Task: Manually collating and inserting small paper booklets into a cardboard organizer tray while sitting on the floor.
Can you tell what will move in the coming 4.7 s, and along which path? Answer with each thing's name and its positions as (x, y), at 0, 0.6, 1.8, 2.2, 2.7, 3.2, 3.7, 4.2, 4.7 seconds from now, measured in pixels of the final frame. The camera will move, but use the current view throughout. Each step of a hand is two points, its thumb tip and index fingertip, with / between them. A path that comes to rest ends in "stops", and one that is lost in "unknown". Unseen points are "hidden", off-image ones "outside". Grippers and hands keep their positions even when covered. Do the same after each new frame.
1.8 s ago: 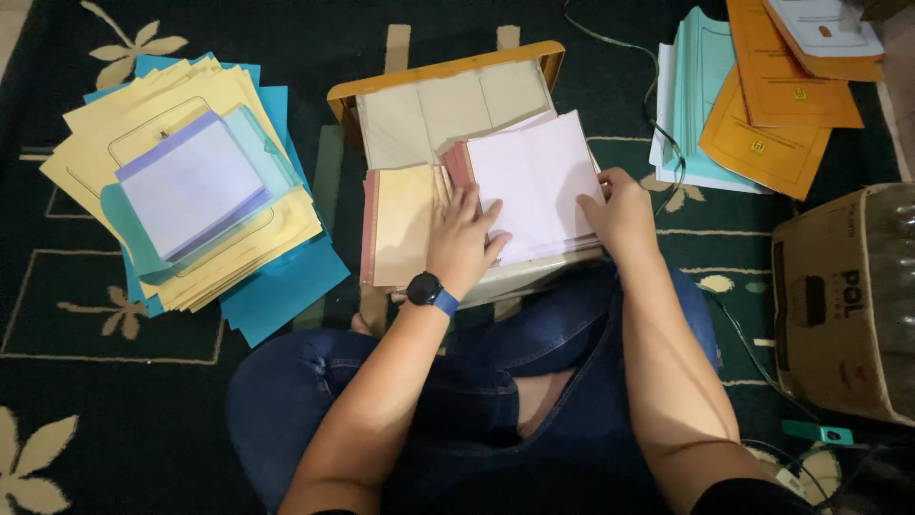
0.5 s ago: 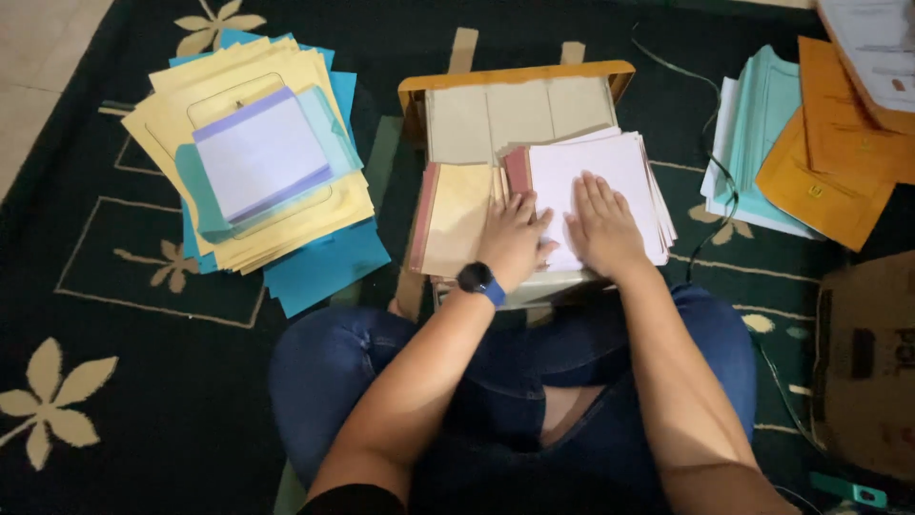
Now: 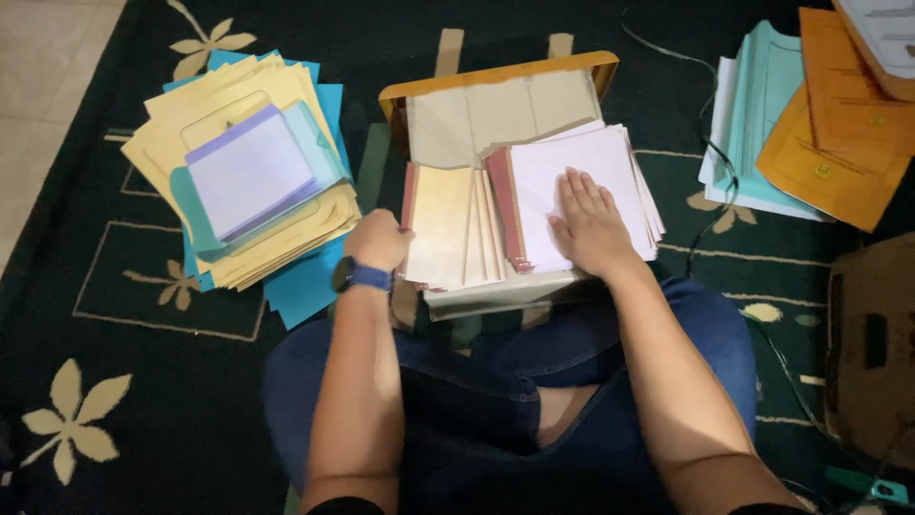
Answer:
folded yellow and pink paper booklet: (437, 225) (531, 190) (575, 203) (575, 203) (575, 203) (575, 203) (575, 203) (575, 203) hidden
folded yellow and pink paper booklet: hidden (448, 221) (448, 221) (448, 221) (448, 221) (443, 235) (449, 234) (517, 195) (564, 193)
left hand: (407, 236)/(393, 238) (516, 216)/(512, 216) (543, 234)/(537, 205) (544, 232)/(537, 201) (549, 230)/(539, 196) (419, 233)/(412, 236) (422, 242)/(414, 236) (476, 209)/(471, 207) (537, 229)/(533, 196)
right hand: (553, 219)/(565, 182) (552, 220)/(542, 220) (568, 210)/(567, 179) (568, 220)/(567, 184) (561, 225)/(574, 189) (466, 285)/(468, 256) (463, 282)/(471, 256) (540, 230)/(544, 221) (614, 208)/(626, 199)

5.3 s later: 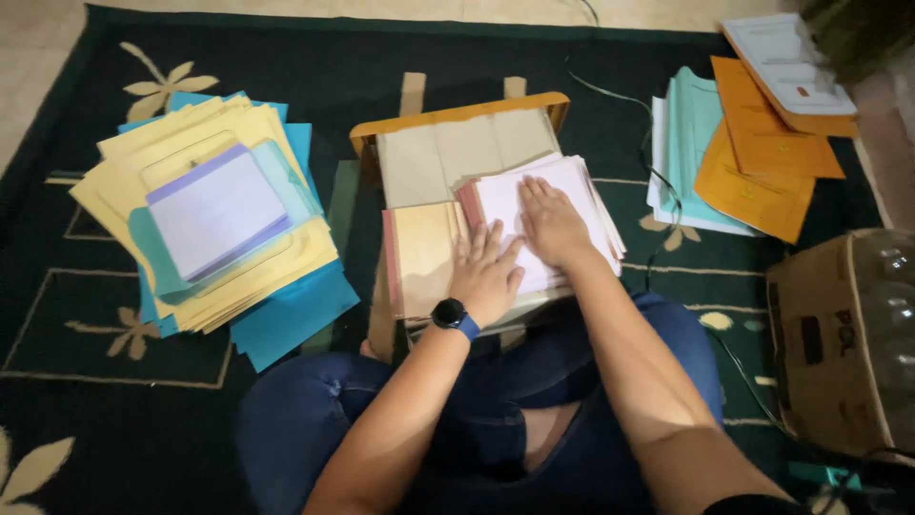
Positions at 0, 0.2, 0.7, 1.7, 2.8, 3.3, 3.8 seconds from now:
folded yellow and pink paper booklet: (425, 257) (425, 257) (425, 257) (441, 252) (529, 229) (537, 228) (537, 228)
left hand: (521, 271)/(519, 239) (522, 272)/(510, 238) (524, 274)/(510, 238) (423, 241)/(412, 238) (519, 274)/(511, 242) (516, 275)/(509, 246) (419, 266)/(379, 253)
right hand: (525, 215)/(522, 185) (523, 215)/(521, 185) (524, 229)/(535, 199) (454, 283)/(447, 256) (550, 244)/(555, 211) (509, 223)/(514, 194) (485, 271)/(483, 240)

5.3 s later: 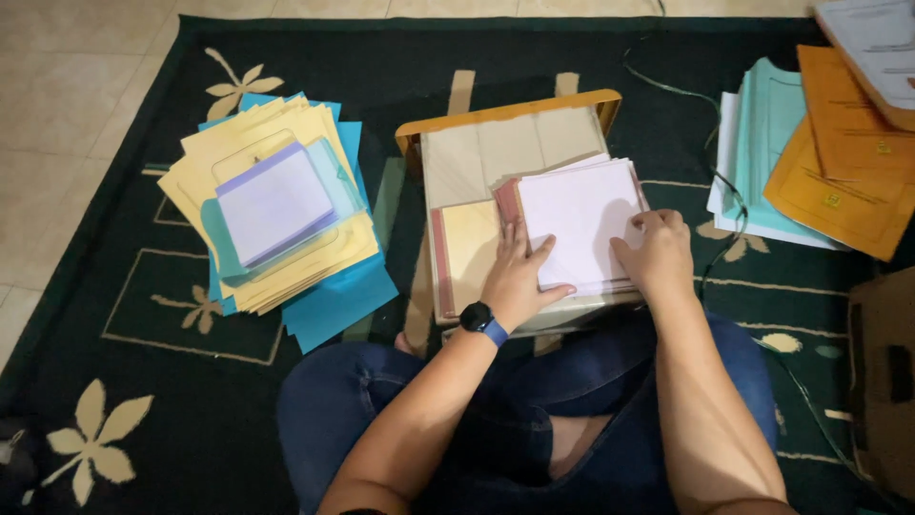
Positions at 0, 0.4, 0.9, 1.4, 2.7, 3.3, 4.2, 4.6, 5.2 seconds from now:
folded yellow and pink paper booklet: (469, 257) (469, 257) (469, 257) (469, 257) (474, 255) (470, 255) (576, 228) (578, 234) (586, 241)
left hand: (573, 294)/(552, 239) (572, 285)/(549, 241) (566, 286)/(548, 243) (555, 288)/(548, 246) (439, 246)/(423, 260) (443, 251)/(429, 248) (531, 254)/(528, 248) (542, 269)/(544, 246) (521, 256)/(507, 230)
right hand: (616, 247)/(639, 227) (579, 260)/(574, 224) (555, 208)/(562, 178) (565, 266)/(573, 232) (493, 301)/(485, 286) (481, 306)/(476, 295) (616, 247)/(624, 235) (619, 250)/(646, 211) (567, 258)/(571, 225)

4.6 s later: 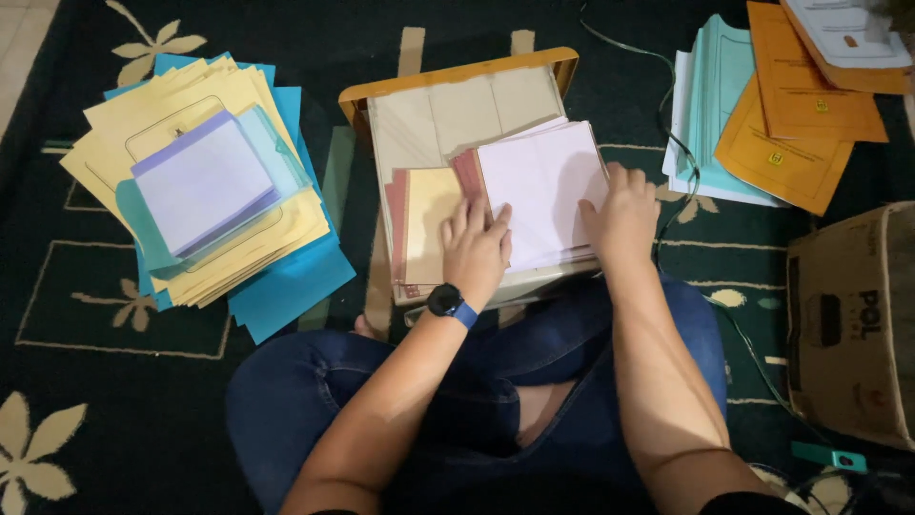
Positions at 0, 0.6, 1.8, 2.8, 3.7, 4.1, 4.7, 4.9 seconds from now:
folded yellow and pink paper booklet: (429, 223) (429, 223) (514, 180) (539, 194) (539, 194) hidden hidden hidden
folded yellow and pink paper booklet: hidden hidden (372, 216) (372, 216) (418, 216) (533, 182) (548, 192) (548, 192)
left hand: (509, 232)/(510, 207) (487, 219)/(471, 192) (449, 193)/(436, 179) (525, 258)/(523, 223) (418, 219)/(412, 214) (481, 206)/(457, 176) (502, 238)/(521, 208) (501, 237)/(514, 204)
right hand: (584, 209)/(610, 169) (534, 220)/(536, 185) (579, 206)/(582, 200) (532, 214)/(536, 178) (437, 254)/(442, 208) (597, 190)/(612, 152) (542, 211)/(527, 171) (524, 177)/(516, 138)

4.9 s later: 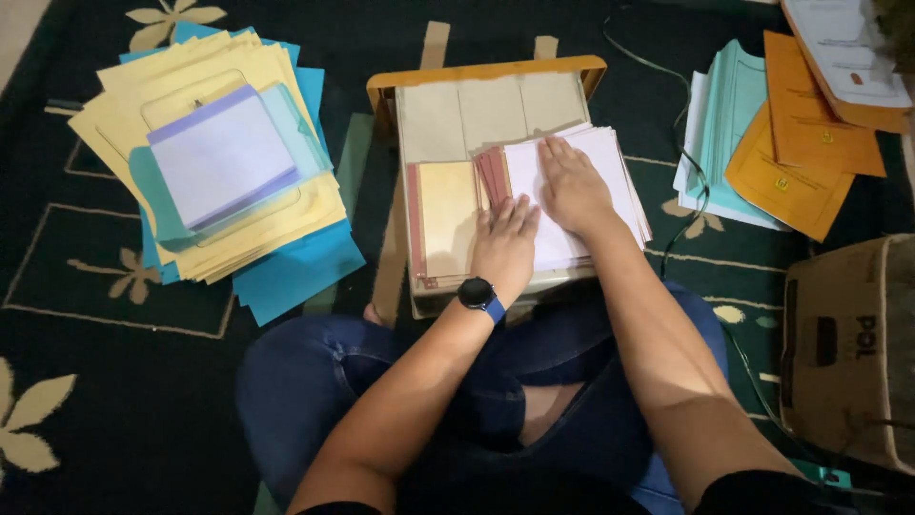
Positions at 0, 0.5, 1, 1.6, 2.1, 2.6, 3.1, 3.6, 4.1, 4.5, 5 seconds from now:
folded yellow and pink paper booklet: (446, 219) (446, 219) (451, 223) (490, 203) (561, 195) (571, 198) (571, 198) (571, 198) (571, 198) hidden hidden
folded yellow and pink paper booklet: hidden hidden hidden hidden (448, 220) (448, 220) (448, 220) (453, 216) (509, 198) (579, 187) (571, 203)
left hand: (524, 240)/(538, 208) (522, 241)/(533, 206) (473, 224)/(424, 190) (469, 199)/(464, 196) (508, 201)/(492, 180) (555, 243)/(551, 211) (553, 238)/(536, 202) (448, 225)/(407, 210) (490, 201)/(485, 202) (519, 202)/(502, 187) (562, 258)/(553, 220)
right hand: (549, 183)/(543, 144) (548, 203)/(557, 169) (562, 202)/(556, 191) (494, 233)/(481, 229) (618, 207)/(628, 189) (588, 214)/(590, 186) (554, 213)/(554, 178) (487, 268)/(483, 225) (486, 227)/(503, 212) (640, 221)/(665, 171) (623, 235)/(646, 199)

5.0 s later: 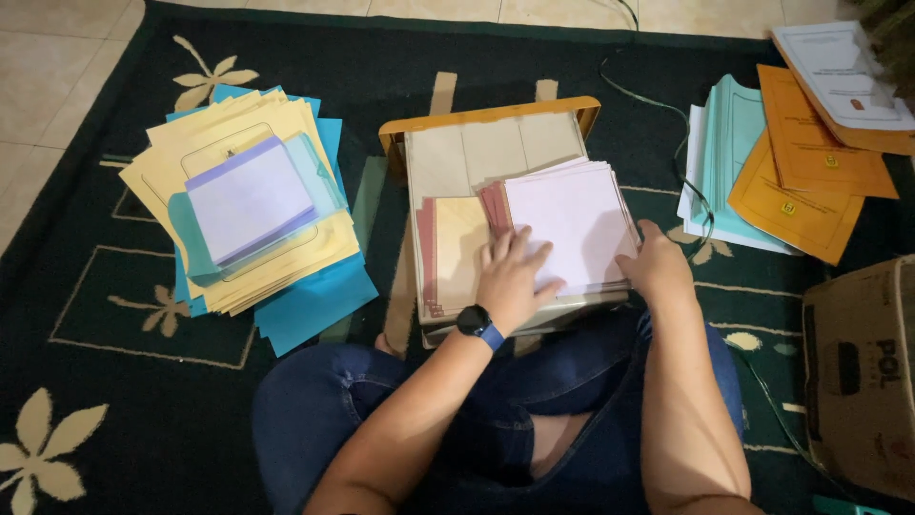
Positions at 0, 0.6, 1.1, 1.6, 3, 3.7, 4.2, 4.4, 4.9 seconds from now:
folded yellow and pink paper booklet: (459, 252) (459, 252) (459, 252) (459, 252) (453, 244) (558, 215) (567, 232) stops
left hand: (560, 283)/(551, 246) (570, 288)/(555, 246) (570, 290)/(556, 244) (567, 288)/(534, 235) (433, 249)/(420, 247) (499, 233)/(493, 237) (545, 268)/(539, 238) (544, 267)/(540, 232) (538, 268)/(531, 231)
right hand: (623, 260)/(645, 226) (576, 259)/(567, 223) (562, 243)/(562, 210) (555, 234)/(556, 201) (462, 313)/(461, 284) (609, 240)/(616, 224) (625, 242)/(639, 226) (601, 242)/(603, 212) (545, 221)/(556, 189)

